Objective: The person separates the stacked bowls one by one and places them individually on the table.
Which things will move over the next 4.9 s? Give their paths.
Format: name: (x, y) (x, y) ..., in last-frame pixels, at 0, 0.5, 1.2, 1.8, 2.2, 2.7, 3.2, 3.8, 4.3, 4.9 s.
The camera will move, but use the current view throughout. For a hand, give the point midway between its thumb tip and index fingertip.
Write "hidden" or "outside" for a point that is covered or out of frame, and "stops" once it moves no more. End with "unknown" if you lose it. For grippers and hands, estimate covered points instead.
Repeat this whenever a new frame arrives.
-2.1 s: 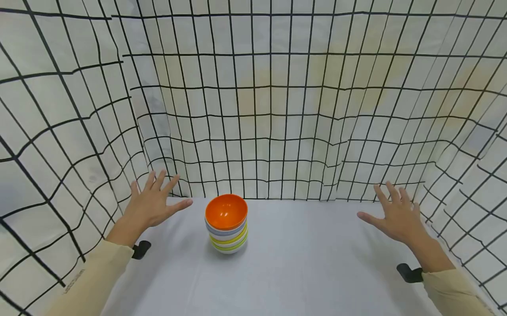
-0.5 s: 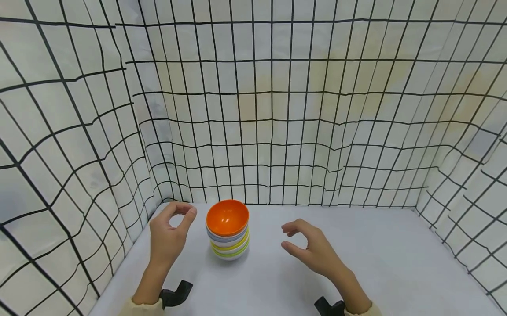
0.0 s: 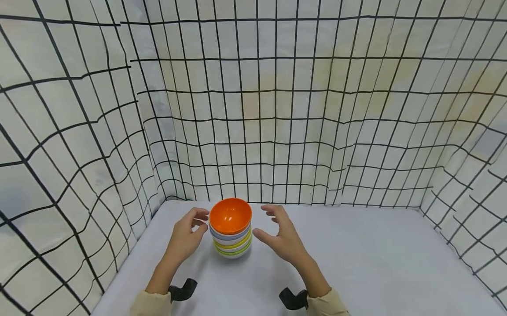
left hand: (199, 217) (214, 234) (221, 242) stops
right hand: (247, 218) (231, 219) (226, 214) (223, 214) (222, 214) (222, 214) (223, 211) (216, 213) stops

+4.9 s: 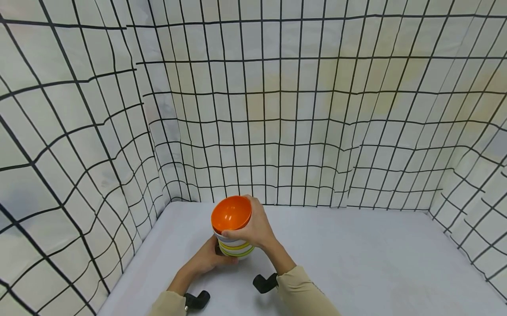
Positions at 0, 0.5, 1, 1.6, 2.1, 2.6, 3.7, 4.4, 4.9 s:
orange bowl: (231, 214) (247, 203) (290, 203) (329, 215) (352, 219) (370, 223) (381, 225) stops
right hand: (222, 212) (236, 202) (276, 204) (317, 215) (341, 217) (361, 222) (373, 226) (376, 226) (377, 211)

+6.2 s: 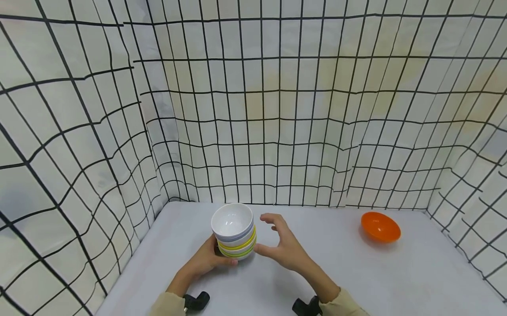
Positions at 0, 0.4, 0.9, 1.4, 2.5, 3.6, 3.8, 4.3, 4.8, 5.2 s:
white bowl: (232, 221) (232, 221) (231, 221) (231, 221) (233, 211) (267, 200) (274, 201) (293, 210) (317, 218) (330, 222)
right hand: (246, 230) (232, 219) (225, 217) (223, 219) (225, 209) (259, 199) (266, 201) (285, 208) (307, 217) (321, 221)

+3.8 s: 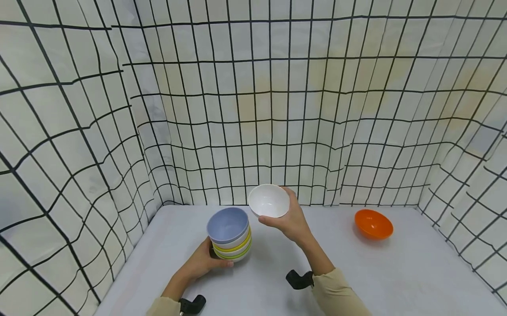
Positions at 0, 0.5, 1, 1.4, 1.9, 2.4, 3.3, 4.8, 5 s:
white bowl: (269, 202) (288, 209) (311, 217) (324, 221) (330, 223) stops
right hand: (260, 201) (279, 209) (301, 217) (315, 220) (320, 224) (322, 226) (323, 226) (327, 223) (327, 220)

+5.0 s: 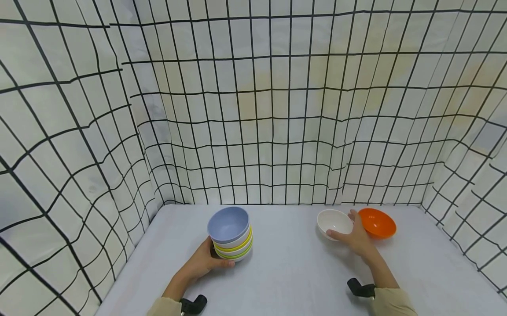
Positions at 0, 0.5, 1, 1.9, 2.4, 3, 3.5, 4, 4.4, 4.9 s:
blue bowl: (228, 225) (228, 225) (228, 225) (228, 225) (229, 224) (228, 224) (228, 224) (229, 222) (233, 216) (249, 210)
right hand: (329, 219) (317, 212) (277, 227) (230, 225) (225, 222) (223, 222) (222, 221) (222, 220) (227, 215) (241, 210)

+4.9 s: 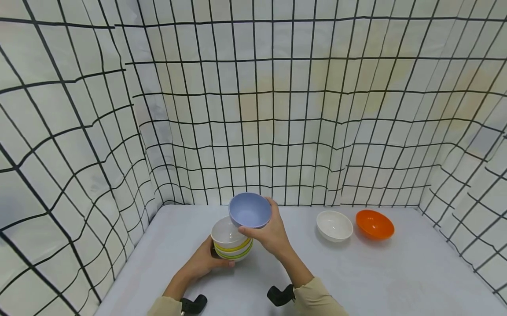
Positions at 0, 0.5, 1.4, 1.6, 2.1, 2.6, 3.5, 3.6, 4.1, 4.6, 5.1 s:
blue bowl: (250, 211) (269, 209) (288, 222) (288, 222) (271, 229) (273, 231) (284, 226) (287, 225) stops
right hand: (242, 210) (261, 209) (280, 221) (282, 222) (280, 224) (268, 231) (274, 231) (277, 230) (279, 229) (280, 227) (264, 225)

